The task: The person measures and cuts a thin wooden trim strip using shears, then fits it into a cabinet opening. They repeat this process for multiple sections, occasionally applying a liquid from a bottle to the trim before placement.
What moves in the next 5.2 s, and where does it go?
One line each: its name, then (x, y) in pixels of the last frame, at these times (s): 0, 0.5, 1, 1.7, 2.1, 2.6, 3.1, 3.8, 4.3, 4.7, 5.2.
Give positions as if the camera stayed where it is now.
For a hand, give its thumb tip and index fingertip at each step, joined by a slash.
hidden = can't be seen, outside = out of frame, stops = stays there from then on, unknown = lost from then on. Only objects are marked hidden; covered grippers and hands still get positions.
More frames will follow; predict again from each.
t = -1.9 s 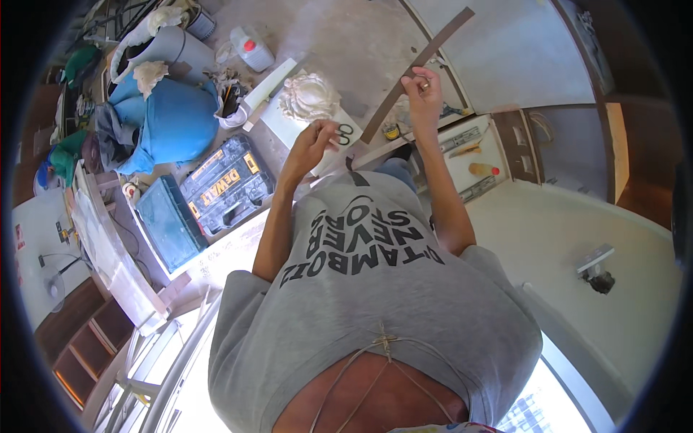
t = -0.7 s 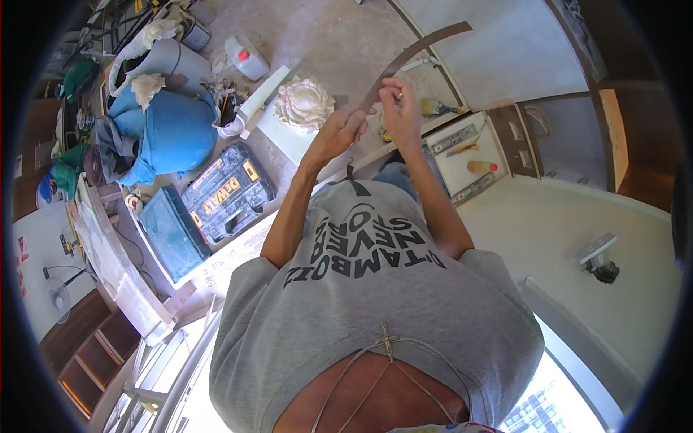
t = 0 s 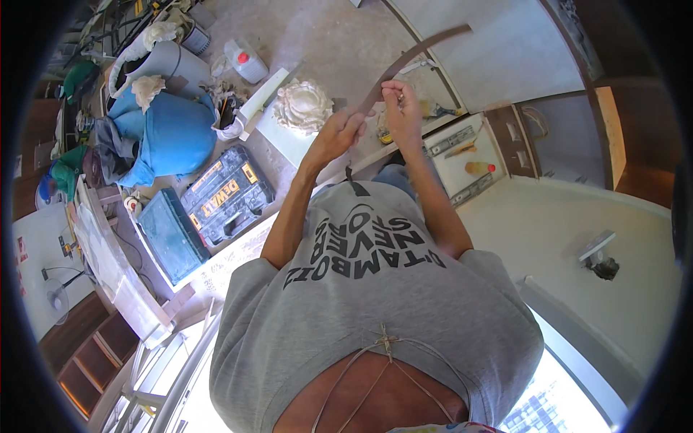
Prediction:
thin brown wooden trim strip: (398, 64) (400, 65) (396, 63) (401, 65) (399, 65) (396, 66) (395, 65) (396, 62) (411, 75) (402, 89) (396, 94)
left hand: (363, 115)/(370, 118) (365, 116)/(372, 121) (362, 122)/(368, 129) (364, 115)/(369, 120) (363, 114)/(368, 121) (360, 115)/(366, 119) (361, 116)/(368, 116) (360, 119)/(368, 118) (371, 130)/(380, 122) (370, 134)/(378, 133) (372, 120)/(383, 124)
right hand: (385, 94)/(384, 90) (388, 89)/(395, 83) (382, 106)/(379, 102) (378, 110)/(375, 108) (379, 108)/(376, 105) (375, 109)/(373, 106) (383, 101)/(378, 99) (378, 109)/(373, 108) (391, 95)/(389, 94) (403, 82)/(394, 86) (399, 84)/(389, 87)

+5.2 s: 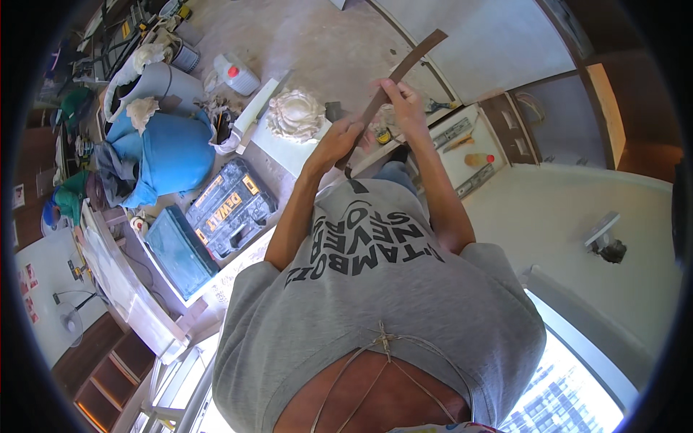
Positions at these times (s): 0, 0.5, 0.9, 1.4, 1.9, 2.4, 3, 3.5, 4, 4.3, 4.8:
thin brown wooden trim strip: (383, 94) (393, 78) (390, 72) (401, 72) (383, 40) (374, 35) (363, 36) (372, 31) (387, 59) (387, 102) (399, 127)
left hand: (361, 123)/(374, 125) (338, 147)/(347, 152) (350, 126)/(353, 127) (344, 121)/(350, 126) (357, 78)/(360, 85) (362, 73)/(365, 78) (352, 73)/(356, 78) (353, 73)/(355, 78) (352, 104)/(354, 110) (340, 139)/(341, 146) (350, 152)/(348, 157)
right hand: (385, 84)/(375, 88) (398, 69)/(386, 72) (394, 63)/(383, 66) (406, 60)/(397, 62) (381, 89)/(378, 84) (374, 97)/(371, 96) (368, 98)/(366, 97) (362, 98)/(361, 102) (385, 78)/(382, 80) (423, 78)/(416, 89) (462, 163)/(456, 163)

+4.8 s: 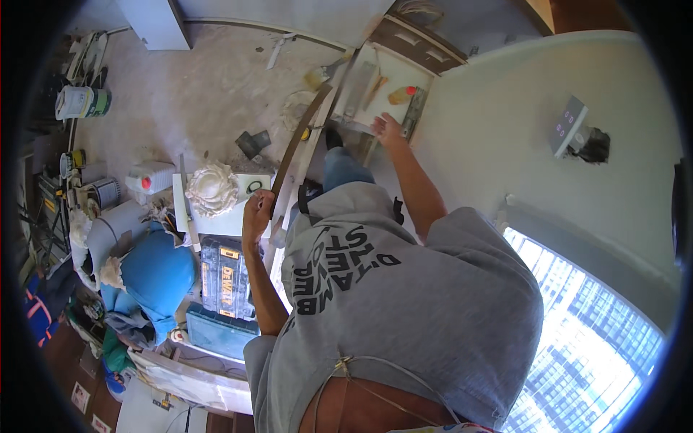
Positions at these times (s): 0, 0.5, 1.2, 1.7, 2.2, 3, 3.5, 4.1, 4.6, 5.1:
thin brown wooden trim strip: (297, 136) (241, 132) (229, 218) (232, 276) (247, 302) (268, 257) (265, 247) (257, 247) (258, 230) (250, 255)
red-capped bottle of amber liquid: (401, 95) (402, 105) (356, 72) (271, 157) (224, 193) (273, 155) (269, 171) (237, 245) (256, 218) (244, 228)
left hand: (271, 195)/(274, 198) (242, 179)/(248, 184) (253, 257)/(260, 259) (263, 302)/(267, 299) (279, 319)/(283, 317) (291, 288)/(295, 287) (291, 283)/(294, 281) (282, 276)/(279, 269) (282, 261)/(280, 256) (272, 284)/(270, 279)
right hand: (386, 111)/(381, 113) (410, 101)/(393, 104) (366, 65)/(348, 68) (272, 141)/(259, 149) (214, 189)/(219, 183) (273, 156)/(266, 155) (272, 175)/(267, 164) (235, 259)/(228, 236) (250, 227)/(245, 217) (236, 240)/(234, 220)

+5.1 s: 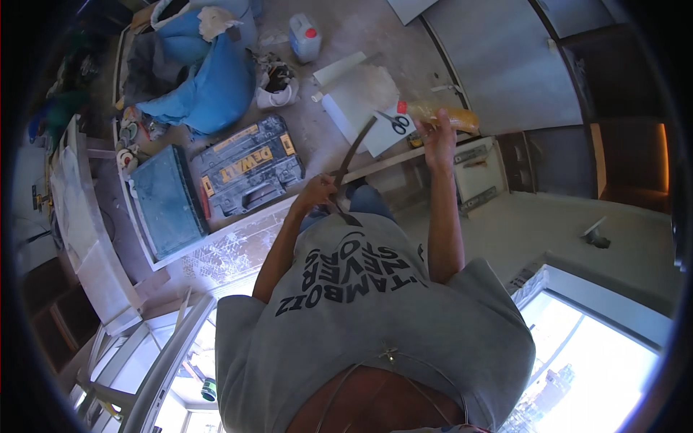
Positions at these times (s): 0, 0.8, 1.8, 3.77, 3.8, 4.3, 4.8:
red-capped bottle of amber liquid: (442, 117) (443, 114) (438, 114) (436, 123) (436, 123) (423, 116) (420, 119)
right hand: (442, 112)/(442, 107) (435, 112)/(435, 109) (436, 110)/(438, 107) (441, 117)/(433, 115) (441, 118)/(433, 116) (431, 110)/(419, 107) (429, 115)/(416, 110)

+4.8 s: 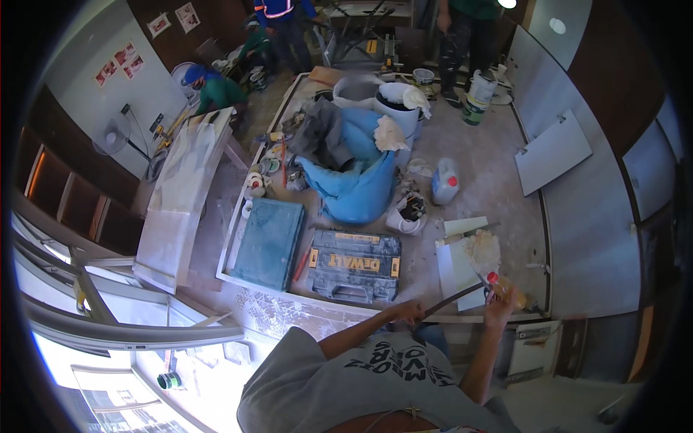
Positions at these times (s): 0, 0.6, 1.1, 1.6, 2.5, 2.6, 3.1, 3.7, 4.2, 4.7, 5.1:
red-capped bottle of amber liquid: (508, 291) (504, 293) (518, 300) (509, 296) (520, 311) (518, 310) (513, 305) (507, 301) (525, 287) (523, 318) (518, 290)
right hand: (516, 290)/(508, 283) (516, 292)/(505, 284) (529, 300)/(520, 292) (517, 295)/(509, 290) (521, 308)/(521, 306) (520, 307)/(520, 305) (514, 301)/(517, 300) (509, 297)/(508, 297) (528, 288)/(525, 285) (523, 317)/(520, 310) (520, 291)/(516, 285)

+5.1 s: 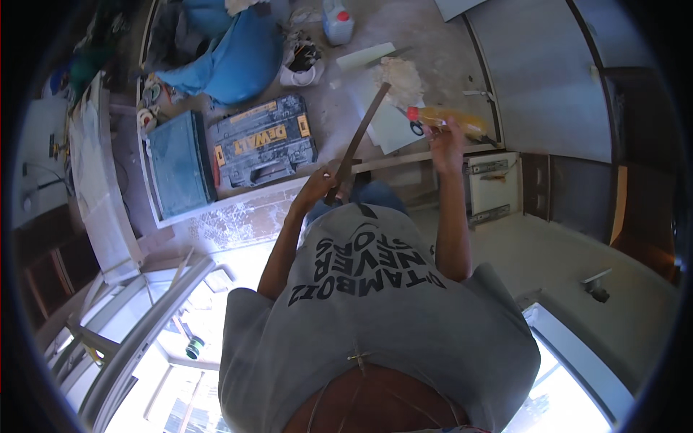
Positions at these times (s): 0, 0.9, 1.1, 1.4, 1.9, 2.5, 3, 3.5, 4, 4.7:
thin brown wooden trim strip: (358, 135) (430, 135) (422, 131) (415, 131) (454, 102) (576, 128) (599, 153) (614, 167) (625, 176) hidden
red-capped bottle of amber liquid: (449, 121) (494, 178) (483, 191) (467, 202) (492, 175) (642, 216) (640, 213) (639, 215) (641, 217) (640, 201)
left hand: (338, 178)/(339, 181) (399, 167)/(407, 164) (395, 160)/(402, 158) (386, 153)/(390, 156) (413, 130)/(414, 133) (550, 133)/(548, 134) (580, 148)/(576, 147) (598, 162)/(595, 162) (610, 172)/(607, 169) (610, 193)/(611, 182)
right hand: (452, 121)/(445, 115) (475, 173)/(470, 166) (474, 189)/(464, 181) (460, 204)/(452, 197) (493, 175)/(480, 166) (630, 222)/(636, 208) (627, 217)/(634, 206) (623, 217)/(629, 206) (621, 219)/(625, 206) (592, 178)/(586, 166)

